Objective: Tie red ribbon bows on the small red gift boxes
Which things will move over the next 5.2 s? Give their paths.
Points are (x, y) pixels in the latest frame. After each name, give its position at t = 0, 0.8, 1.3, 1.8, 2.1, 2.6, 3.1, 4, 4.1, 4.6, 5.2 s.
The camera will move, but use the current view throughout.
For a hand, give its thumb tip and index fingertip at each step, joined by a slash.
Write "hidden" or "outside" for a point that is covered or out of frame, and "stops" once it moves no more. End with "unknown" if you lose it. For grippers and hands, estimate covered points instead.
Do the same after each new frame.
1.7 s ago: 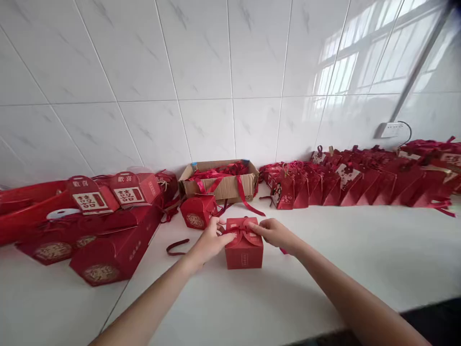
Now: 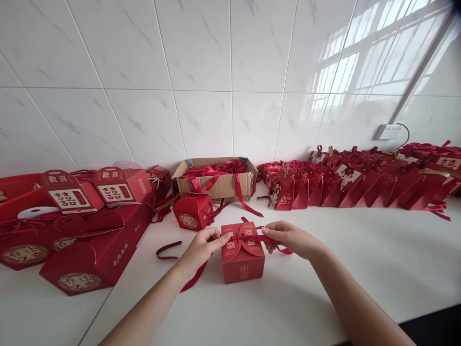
square red gift box: (243, 255) (247, 258) (249, 265) (247, 262) (248, 264) (241, 265) (242, 266) (240, 266) (239, 267) (241, 276) (242, 273)
red satin ribbon: (243, 237) (245, 231) (244, 235) (243, 240) (238, 235) (241, 226) (238, 236) (240, 234) (242, 237) (252, 253) (244, 257)
left hand: (231, 233)/(214, 244) (234, 237)/(221, 243) (245, 220)/(246, 225) (233, 239)/(221, 253) (235, 234)/(228, 240) (244, 231)/(241, 219) (234, 239)/(234, 240) (236, 241)/(238, 236) (236, 241)/(237, 240) (239, 243)/(243, 246) (227, 241)/(234, 247)
right hand: (263, 230)/(270, 247) (245, 231)/(240, 225) (244, 230)/(244, 232) (252, 240)/(255, 246) (246, 232)/(248, 239) (239, 231)/(247, 248) (238, 230)/(237, 233) (236, 234)/(235, 246) (241, 232)/(237, 250) (253, 231)/(251, 228) (257, 251)/(237, 256)

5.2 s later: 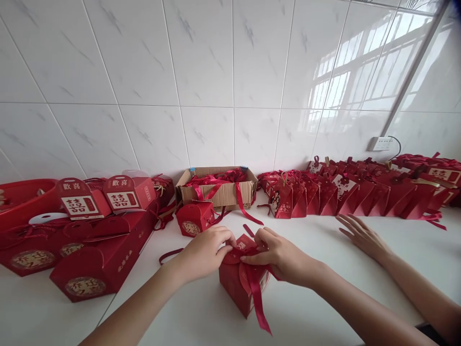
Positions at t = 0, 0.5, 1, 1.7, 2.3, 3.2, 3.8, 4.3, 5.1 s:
square red gift box: (244, 277) (245, 279) (246, 280) (249, 280) (250, 280) (252, 282) (251, 281) (247, 279) (320, 221)
red satin ribbon: (246, 261) (249, 261) (251, 261) (258, 255) (255, 255) (256, 257) (253, 257) (251, 254) (328, 211)
red satin ribbon: (241, 204) (241, 204) (241, 204) (241, 204) (241, 204) (241, 204) (241, 204) (241, 204) (247, 189)
left hand: (230, 246)/(237, 252) (240, 254)/(241, 258) (250, 253)/(245, 258) (252, 242)/(233, 251) (252, 251)/(245, 255) (252, 247)/(241, 257) (251, 250)/(237, 259) (244, 247)/(237, 239) (204, 228)/(192, 211)
right hand: (258, 256)/(239, 261) (259, 253)/(241, 263) (259, 253)/(244, 268) (261, 237)/(265, 238) (262, 232)/(268, 232) (252, 235)/(266, 247) (257, 234)/(269, 247) (264, 301)/(248, 240) unknown

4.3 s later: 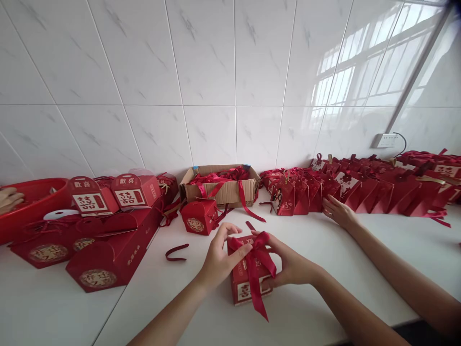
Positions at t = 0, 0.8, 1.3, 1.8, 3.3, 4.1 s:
square red gift box: (250, 272) (322, 216) stops
hexagonal red gift box: (200, 216) (205, 220) (233, 236) (240, 237) stops
red satin ribbon: (254, 249) (329, 208) stops
red satin ribbon: (244, 202) (250, 187) (255, 172) (308, 232) (278, 241) (267, 194)
left hand: (247, 242)/(240, 235) (208, 225)/(196, 208) (228, 246)/(222, 218) (232, 222)/(230, 205) (231, 208)/(232, 212) (232, 225)/(227, 227)

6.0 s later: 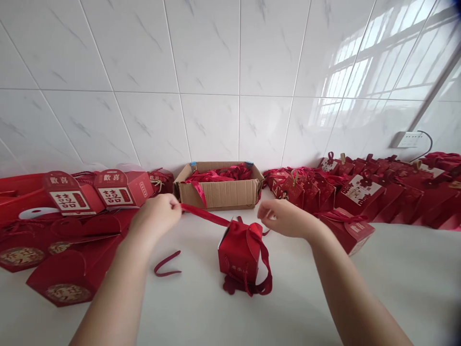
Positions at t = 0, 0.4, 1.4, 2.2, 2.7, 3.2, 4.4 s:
hexagonal red gift box: (240, 252) (235, 251) (253, 257) stops
red satin ribbon: hidden (253, 234) (241, 226) (254, 217) (248, 223) (247, 226) (245, 221)
right hand: (262, 224)/(257, 222) (258, 243)/(263, 245) (276, 221)/(298, 231) (285, 184)/(281, 180) (288, 174)/(290, 163) (297, 170)/(298, 158) (283, 171)/(284, 174)

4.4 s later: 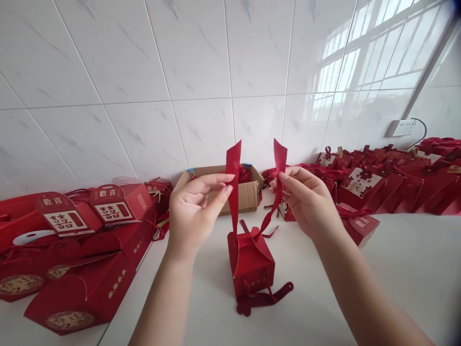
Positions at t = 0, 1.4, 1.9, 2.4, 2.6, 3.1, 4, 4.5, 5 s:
hexagonal red gift box: (251, 263) (251, 263) (251, 263) (251, 263) (251, 263) (251, 263) (257, 276) (258, 274) (264, 278)
red satin ribbon: (251, 231) (249, 203) (248, 213) (251, 194) (252, 204) (257, 243) (260, 251) (263, 253) (267, 251)
left hand: (232, 189)/(230, 178) (253, 196)/(230, 181) (244, 197)/(242, 189) (233, 186)/(232, 172) (217, 194)/(215, 179) (214, 243)/(221, 240) (253, 251)/(232, 254) (256, 255)/(231, 253) (257, 255)/(236, 264)
right hand: (284, 174)/(286, 178) (257, 200)/(251, 197) (257, 210)/(256, 219) (264, 194)/(263, 203) (287, 190)/(288, 200) (319, 232)/(317, 229) (275, 245)/(294, 258) (281, 238)/(291, 263) (285, 247)/(283, 253)

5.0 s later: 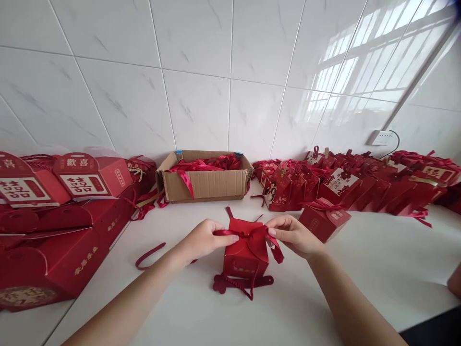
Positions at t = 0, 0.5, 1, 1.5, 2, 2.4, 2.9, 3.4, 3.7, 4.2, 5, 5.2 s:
hexagonal red gift box: (246, 251) (254, 258) (258, 260) (257, 262) (257, 261) (255, 264) (255, 268) (254, 261) (253, 259) (252, 260) (251, 260) (249, 265)
red satin ribbon: (249, 234) (254, 230) (259, 228) (260, 230) (252, 234) (248, 233) (252, 231) (249, 229) (249, 232) (248, 231) (255, 235) (251, 239)
left hand: (239, 237)/(217, 245) (244, 243)/(240, 226) (258, 213)/(258, 212) (258, 216)/(257, 213) (239, 233)/(231, 239) (234, 233)/(236, 237) (252, 216)/(245, 213) (250, 232)/(245, 234) (246, 232)/(245, 235) (242, 229)/(244, 230) (249, 233)/(252, 232) (247, 234)/(251, 237)
right hand: (267, 230)/(265, 236) (265, 228)/(256, 219) (264, 232)/(266, 222) (259, 229)/(264, 231) (260, 229)/(255, 238) (252, 229)/(250, 236) (250, 228)/(252, 247) (253, 225)/(255, 221) (250, 234)/(246, 229) (251, 230)/(247, 242) (260, 221)/(254, 238) (259, 229)/(257, 229)

